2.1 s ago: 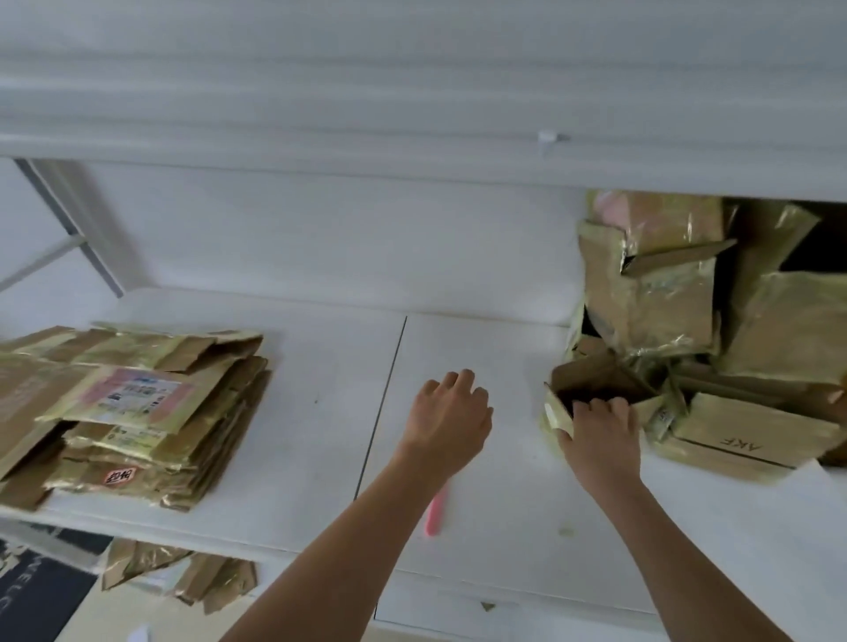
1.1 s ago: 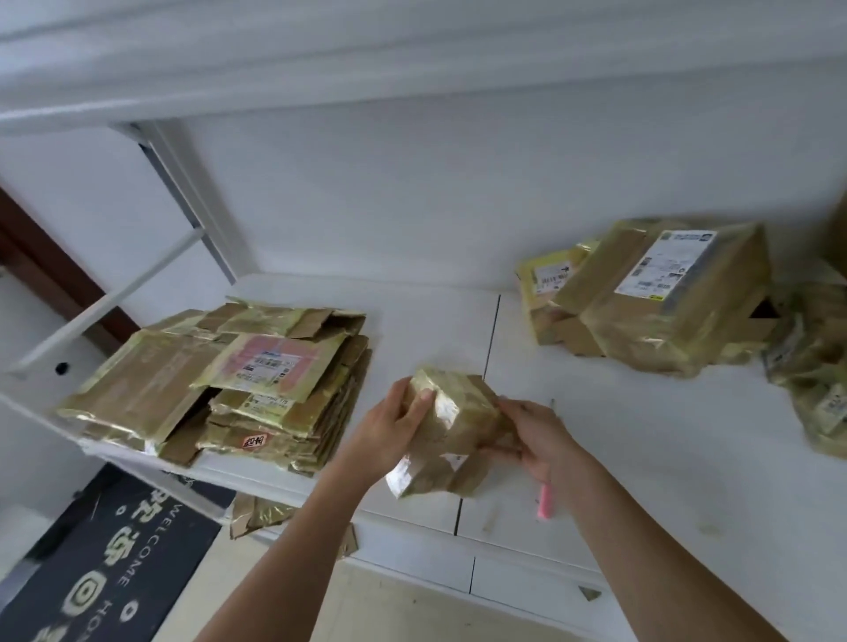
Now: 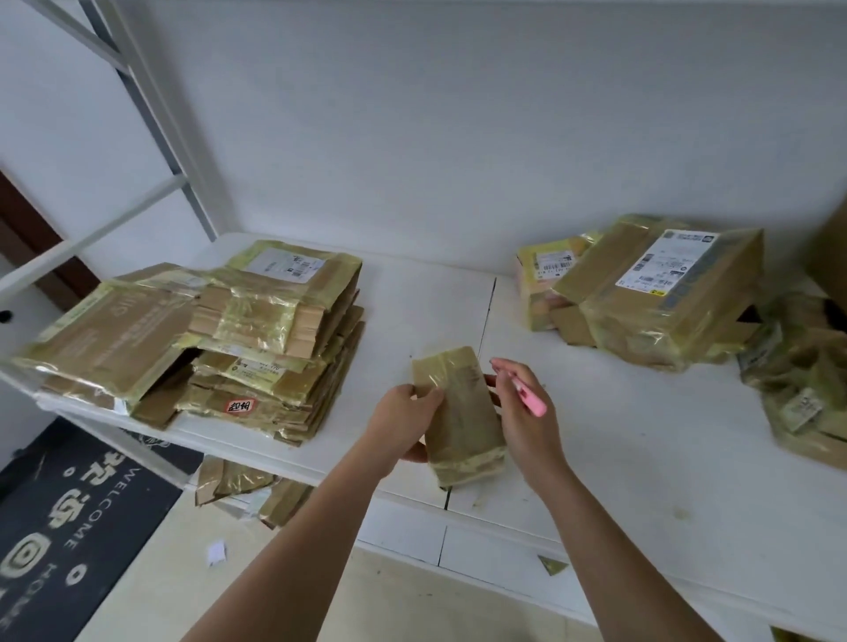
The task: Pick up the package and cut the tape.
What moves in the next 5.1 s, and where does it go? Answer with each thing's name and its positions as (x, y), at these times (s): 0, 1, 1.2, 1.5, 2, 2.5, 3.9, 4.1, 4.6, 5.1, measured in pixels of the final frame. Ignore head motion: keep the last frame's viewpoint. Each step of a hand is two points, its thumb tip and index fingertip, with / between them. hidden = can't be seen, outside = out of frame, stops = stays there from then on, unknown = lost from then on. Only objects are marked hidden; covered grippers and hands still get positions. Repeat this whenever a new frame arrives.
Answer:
small taped cardboard box: (459, 414) (451, 419) (448, 423) (434, 434) (434, 435) (431, 438) (461, 421) stops
pink utility knife: (524, 393) (477, 377) (469, 387) (475, 425) (459, 408) (446, 424) (565, 471) (555, 466) (544, 458) (546, 463)
left hand: (439, 384)/(431, 396) (431, 393)/(435, 404) (422, 391)/(431, 409) (414, 407)/(416, 436) (418, 409)/(416, 437) (416, 409)/(417, 441) (468, 427)/(462, 381) (473, 437)/(463, 380) stops
right hand: (502, 373)/(489, 362) (457, 365)/(462, 372) (445, 373)/(456, 381) (454, 410)/(461, 421) (443, 392)/(446, 399) (433, 407)/(441, 413) (539, 428)/(543, 435) (535, 424)/(530, 437) (529, 416)/(529, 428) (525, 422)/(530, 439)

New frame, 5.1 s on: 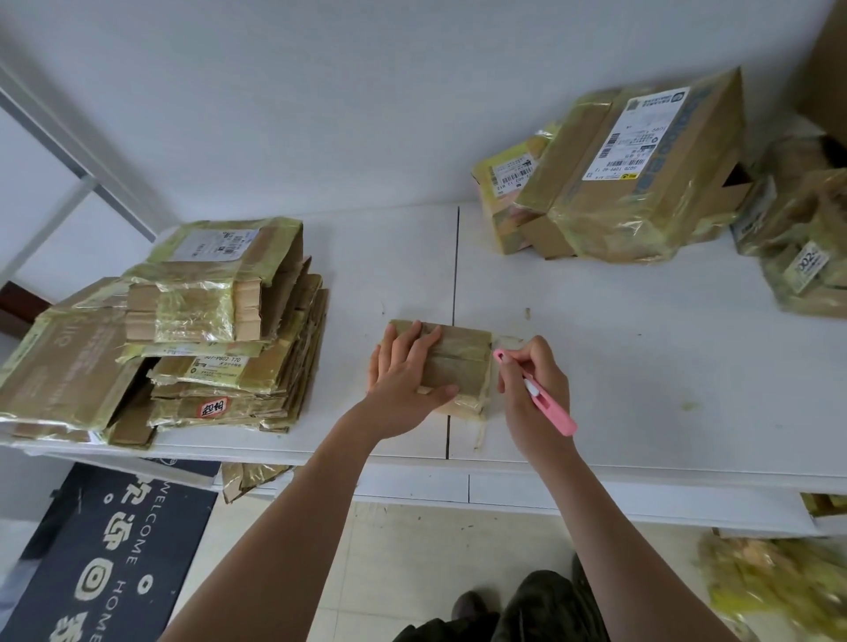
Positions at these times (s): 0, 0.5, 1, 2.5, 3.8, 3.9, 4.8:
small taped cardboard box: (442, 368) (444, 366) (444, 367) (425, 379) (419, 383) (418, 384) (426, 381)
pink utility knife: (535, 392) (530, 440) (546, 367) (511, 339) (508, 344) (513, 356) (572, 370)
left hand: (454, 382)/(438, 325) (454, 381)/(437, 324) (458, 371)/(439, 324) (437, 382)/(430, 341) (438, 383)/(430, 344) (437, 382)/(431, 343) (440, 375)/(435, 346)
right hand: (506, 353)/(515, 370) (504, 397)/(509, 414) (515, 330)/(521, 342) (476, 317)/(478, 332) (477, 332)/(486, 343) (480, 342)/(487, 354) (545, 347)/(548, 344)

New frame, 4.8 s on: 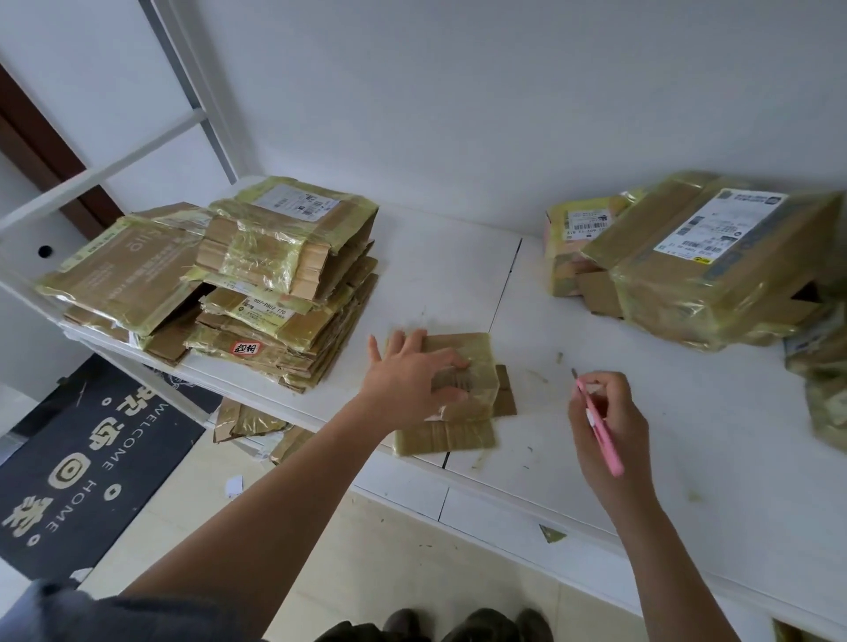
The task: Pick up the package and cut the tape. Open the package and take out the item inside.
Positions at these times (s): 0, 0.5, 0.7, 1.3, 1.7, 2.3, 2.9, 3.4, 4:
small taped cardboard box: (449, 389) (443, 398) (427, 390) (429, 387) (442, 385) (439, 390) (425, 387) (464, 324) (455, 364)
pink utility knife: (597, 424) (560, 412) stops
left hand: (465, 388)/(467, 360) (432, 371)/(401, 352) (410, 368)/(393, 372) (413, 377)/(407, 391) (414, 379)/(403, 392) (436, 361)/(398, 354) (386, 379)/(402, 363) (426, 350)/(424, 309) (428, 362)/(389, 325)
right hand: (574, 394)/(578, 392) (487, 387)/(485, 357) (446, 369)/(446, 335) (430, 383)/(448, 354) (480, 359)/(494, 374) (456, 392)/(465, 370) (467, 388)/(469, 370) (496, 348)/(535, 288) (506, 404)/(513, 312)

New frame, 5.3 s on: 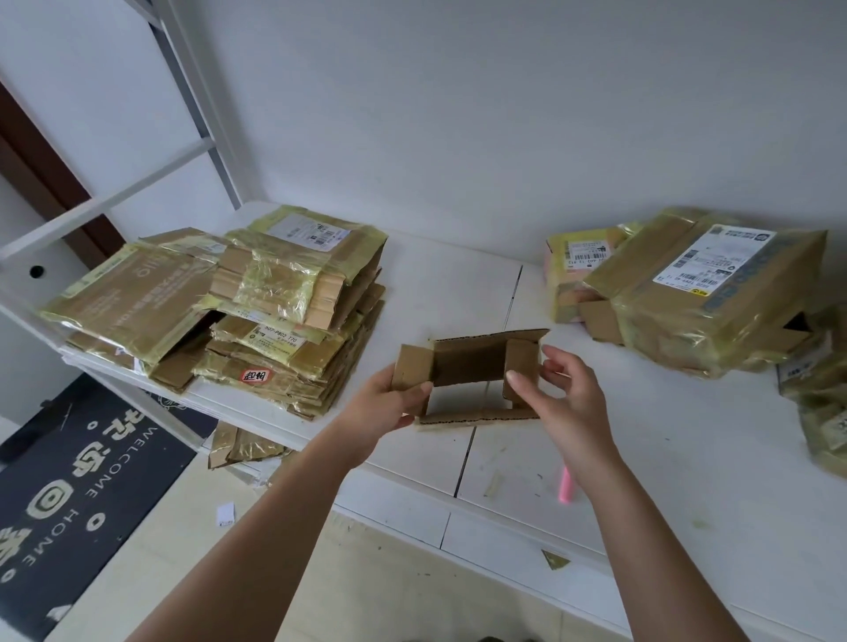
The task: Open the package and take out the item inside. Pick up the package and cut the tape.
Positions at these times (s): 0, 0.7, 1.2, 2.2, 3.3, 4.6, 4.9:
small taped cardboard box: (471, 379) (445, 435) (454, 430) (293, 283) (293, 309) (293, 265) (293, 265)
left hand: (429, 386)/(427, 368) (385, 442)/(376, 432) (392, 426)/(388, 411) (292, 350)/(287, 335) (292, 320)/(281, 291) (559, 313)/(544, 302) (562, 319)/(547, 307)
right hand: (509, 371)/(538, 345) (512, 463)/(472, 453) (456, 438)/(462, 400) (332, 291)/(336, 268) (310, 289)/(313, 267) (662, 334)/(675, 309) (680, 339)/(673, 301)

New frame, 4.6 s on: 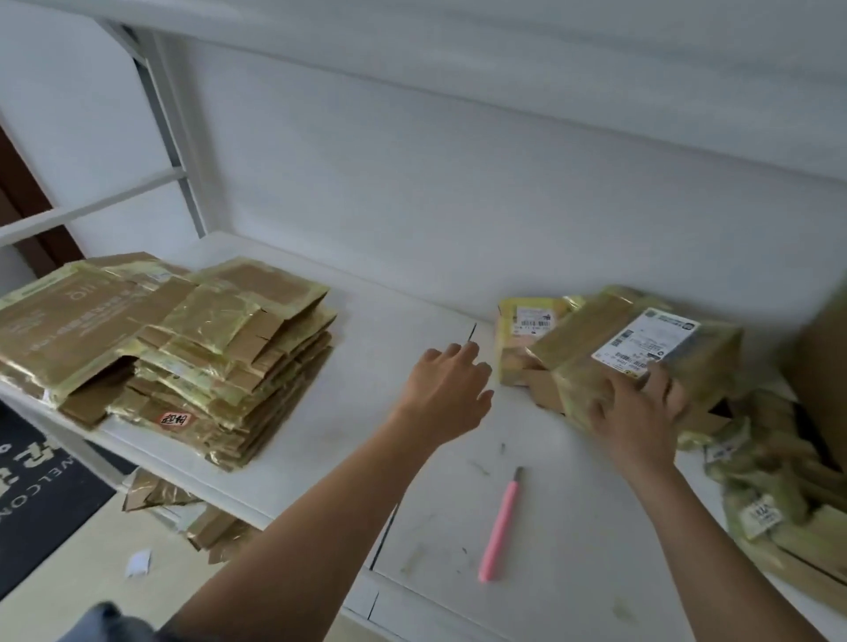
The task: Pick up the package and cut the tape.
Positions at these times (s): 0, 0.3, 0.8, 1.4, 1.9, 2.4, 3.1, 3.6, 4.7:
pink utility knife: (500, 527) (500, 527) (500, 527) (500, 527) (486, 540) (472, 371) (417, 379) (424, 449) (585, 562)
larger taped cardboard box with shipping label: (635, 364) (641, 364) (503, 331) (386, 436) (393, 443) (400, 446) (397, 446) (395, 446) (439, 468)
open pink and yellow box: (529, 334) (529, 334) (416, 273) (363, 293) stops
left hand: (491, 382)/(481, 368) (495, 389)/(484, 373) (411, 336)/(412, 324) (391, 371)/(374, 380) (377, 408)/(373, 398) (381, 415)/(368, 405) (381, 414)/(362, 401) (378, 412)/(365, 407) (454, 461)/(467, 418)
right hand: (593, 409)/(607, 386) (610, 416)/(606, 377) (521, 381)/(504, 346) (391, 492)/(402, 398) (504, 509)/(494, 507) (457, 355)/(456, 359) (410, 360)/(415, 368) (407, 432)/(411, 449) (557, 496)/(555, 489)

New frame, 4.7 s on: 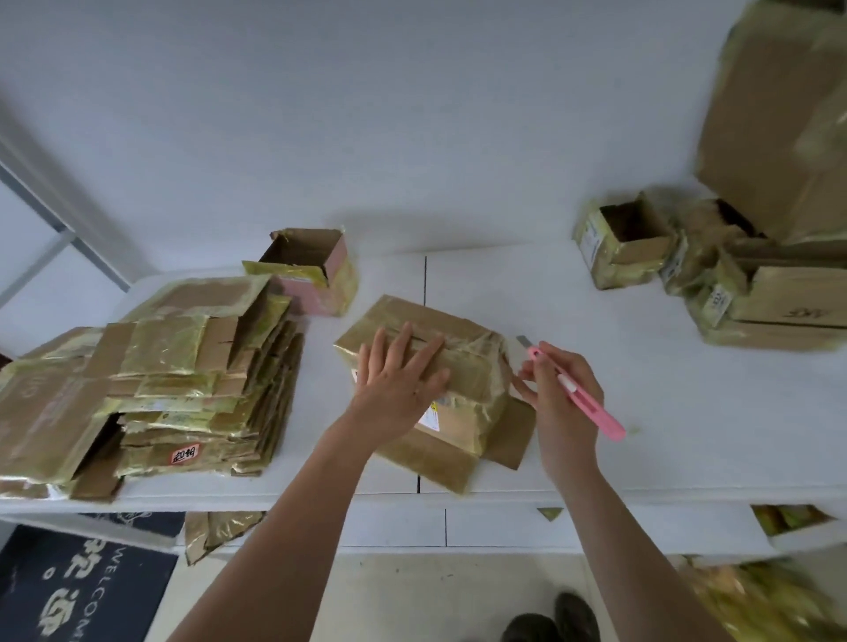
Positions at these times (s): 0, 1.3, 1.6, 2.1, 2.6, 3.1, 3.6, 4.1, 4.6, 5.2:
pink utility knife: (574, 389) (550, 445) (580, 454) (541, 462) (536, 447) (565, 416) (563, 436) (530, 415) (590, 399) (556, 395)
larger taped cardboard box with shipping label: (435, 383) (428, 382) (429, 383) (426, 382) (426, 383) (427, 384) (426, 384) (411, 398) (394, 372) (406, 373)
left hand: (445, 370)/(442, 331) (446, 383)/(439, 337) (449, 384)/(441, 339) (447, 383)/(440, 337) (446, 386)/(439, 340) (448, 386)/(441, 339) (446, 384)/(440, 341) (390, 364)/(342, 351) (424, 416)/(446, 328) (446, 413)/(450, 313)
right hand: (539, 356)/(536, 351) (505, 405)/(507, 415) (524, 405)/(523, 420) (495, 416)/(498, 428) (499, 399)/(501, 413) (524, 374)/(525, 388) (507, 399)/(512, 415) (505, 367)/(503, 372) (563, 352)/(566, 352) (521, 352)/(519, 358)

